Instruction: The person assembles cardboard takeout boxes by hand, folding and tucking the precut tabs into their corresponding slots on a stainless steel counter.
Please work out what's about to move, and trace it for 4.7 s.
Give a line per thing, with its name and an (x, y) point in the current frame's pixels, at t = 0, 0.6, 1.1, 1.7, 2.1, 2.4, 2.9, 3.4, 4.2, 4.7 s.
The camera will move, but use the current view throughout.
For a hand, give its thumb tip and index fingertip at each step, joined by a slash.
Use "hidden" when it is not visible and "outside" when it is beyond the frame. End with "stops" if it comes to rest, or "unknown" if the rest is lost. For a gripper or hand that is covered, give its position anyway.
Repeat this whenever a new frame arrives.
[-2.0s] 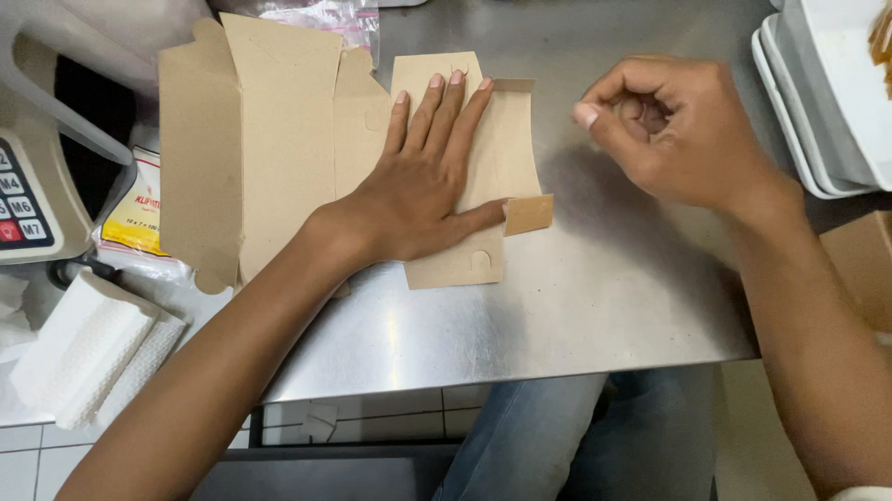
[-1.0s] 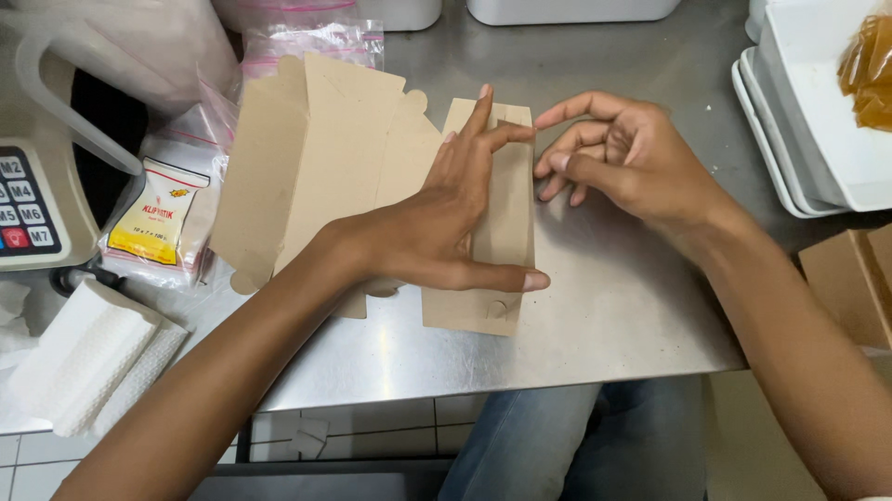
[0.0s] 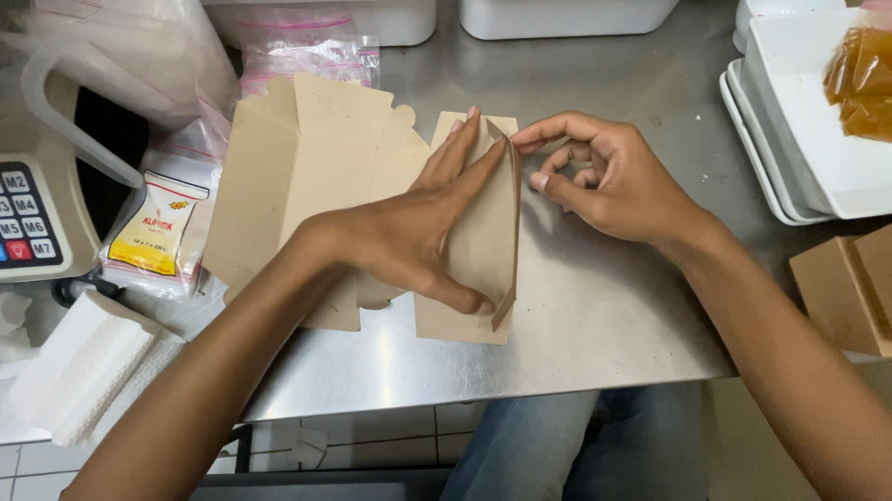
flat brown cardboard box blank: (383, 212) (378, 210) (381, 201) (379, 201) (375, 198) (374, 196) (371, 193) (372, 192) (369, 194) (365, 192)
left hand: (485, 315)/(504, 131) (536, 315)/(492, 101) (526, 309)/(497, 87) (492, 154)/(482, 71) (462, 119)/(474, 66) (457, 107)/(470, 63) (492, 177)/(505, 100) (496, 178)/(499, 111) (500, 169)/(501, 113) (488, 194)/(492, 159)
right hand: (532, 176)/(514, 146) (516, 200)/(500, 141) (513, 200)/(503, 141) (512, 201)/(499, 145) (512, 201)/(506, 161) (512, 190)/(514, 191) (542, 156)/(533, 131) (553, 163)/(547, 112) (525, 175)/(506, 177) (485, 304)/(487, 252)

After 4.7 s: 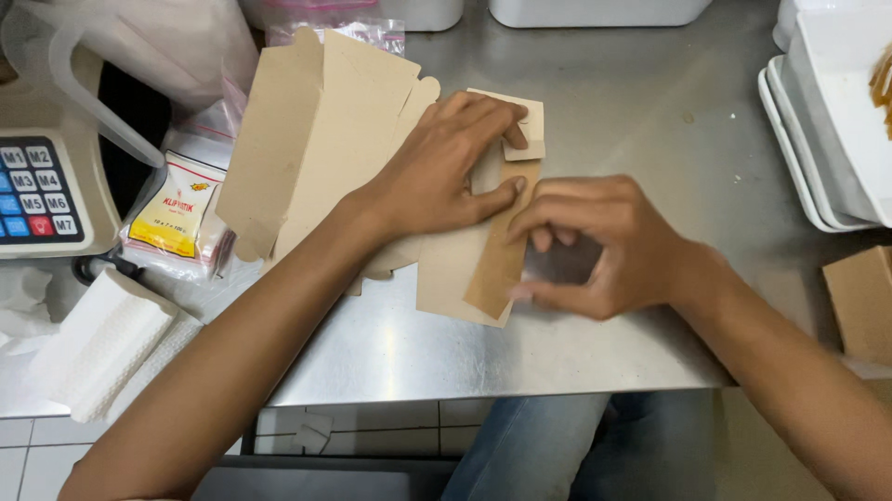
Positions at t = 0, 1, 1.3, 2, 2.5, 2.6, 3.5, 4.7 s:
left hand: (514, 187)/(519, 151) (492, 246)/(530, 147) (489, 268)/(528, 152) (490, 250)/(524, 153) (491, 251)/(526, 149) (491, 249)/(526, 150) (488, 244)/(525, 152) (489, 241)/(526, 150)
right hand: (509, 299)/(513, 246) (508, 250)/(507, 226) (504, 258)/(512, 251) (493, 262)/(487, 264) (506, 266)/(545, 281) (505, 267)/(544, 281) (490, 262)/(479, 259) (492, 260)/(511, 277)

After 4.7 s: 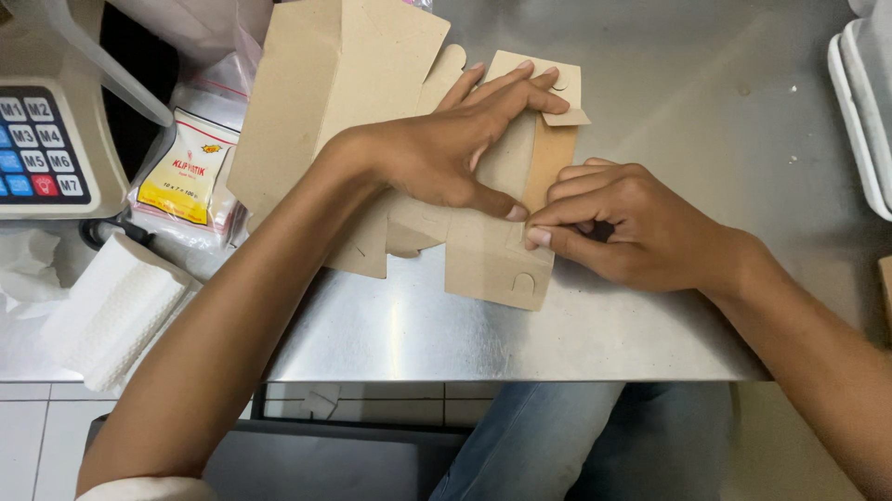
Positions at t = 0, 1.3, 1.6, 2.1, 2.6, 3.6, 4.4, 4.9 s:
flat brown cardboard box blank: (415, 153) (417, 153) (423, 155) (430, 165) stops
left hand: (519, 219)/(566, 119) (523, 221)/(567, 84) (552, 213)/(576, 133) (572, 211)/(578, 210) (570, 212)/(571, 213) stops
right hand: (527, 240)/(545, 259) (542, 259)/(567, 259) (627, 107)/(637, 129) (592, 181)/(584, 98) (578, 184)/(573, 93) (617, 206)/(581, 99) (604, 195)/(575, 88) (574, 186)/(575, 86)

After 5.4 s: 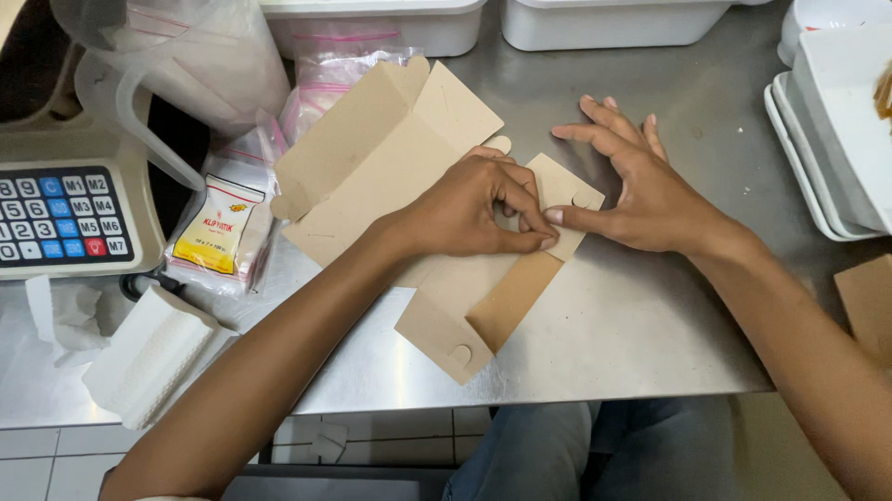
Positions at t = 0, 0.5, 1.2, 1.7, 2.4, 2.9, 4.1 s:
flat brown cardboard box blank: (431, 213) (431, 211) (431, 212) (434, 212) (432, 229) (447, 229) (458, 229)
left hand: (553, 245)/(548, 245) (554, 247)/(550, 247) (554, 264)/(560, 236) (565, 199)/(569, 207) (589, 259)/(552, 264) (619, 428)/(574, 265) (500, 375)/(550, 315)
right hand: (551, 221)/(550, 136) (580, 234)/(555, 147) (562, 224)/(553, 146) (609, 128)/(602, 114) (613, 245)/(581, 210) (631, 223)/(590, 231) (621, 206)/(589, 214)

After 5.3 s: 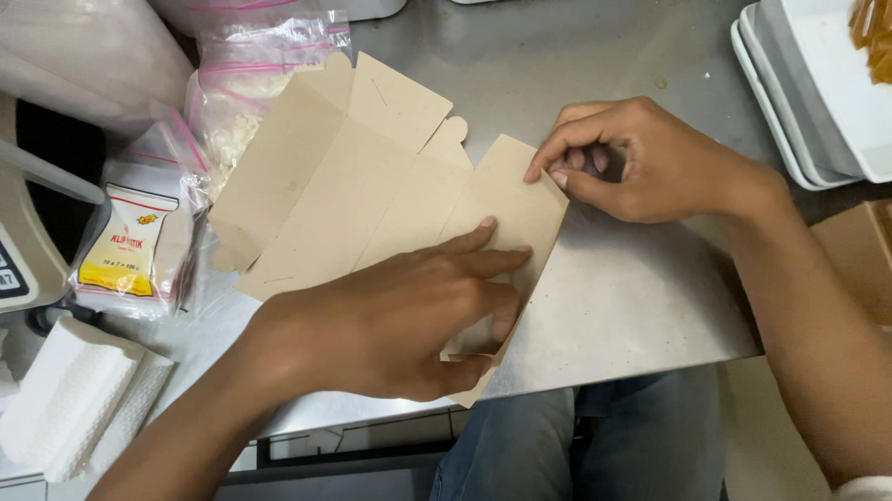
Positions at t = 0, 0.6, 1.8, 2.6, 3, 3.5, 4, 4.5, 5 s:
flat brown cardboard box blank: (404, 223) (419, 226) (427, 219) (420, 214) (394, 202) (392, 202) (391, 200) (391, 206) (384, 213)
left hand: (497, 359)/(481, 355) (528, 341)/(556, 298) (553, 365)/(594, 261) (545, 346)/(584, 244) (546, 274)/(557, 186) (536, 266)/(562, 186) (543, 265)/(556, 186) (537, 283)/(538, 176) (531, 312)/(536, 140)
right hand: (553, 175)/(528, 186) (558, 196)/(562, 217) (612, 219)/(632, 232) (610, 200)/(623, 215) (563, 288)/(575, 290) (535, 286)/(556, 283) (567, 287)/(606, 276) (588, 105)/(599, 128) (570, 88)/(563, 110)

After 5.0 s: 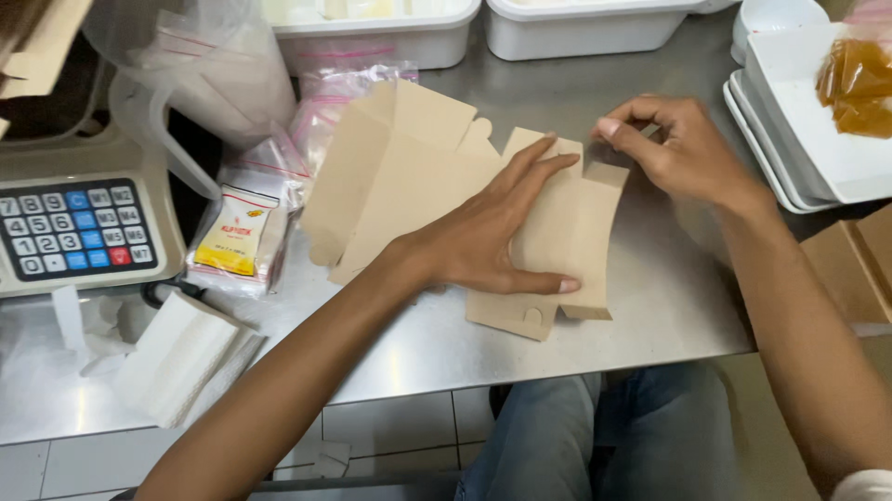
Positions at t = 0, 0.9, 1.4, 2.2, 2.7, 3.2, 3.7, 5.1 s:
flat brown cardboard box blank: (453, 212) (452, 197) (450, 193) (435, 197) (427, 212) stops
left hand: (575, 291)/(577, 160) (528, 222)/(522, 145) (513, 229)/(510, 132) (487, 278)/(503, 135) (452, 311)/(474, 134) (451, 293)/(478, 137) stops
right hand: (600, 123)/(593, 141) (522, 213)/(535, 244) (513, 232)/(515, 243) (501, 188)/(493, 183) (480, 225)/(494, 218) (481, 243)/(499, 243) (466, 297)/(495, 285) (490, 240)/(509, 243)

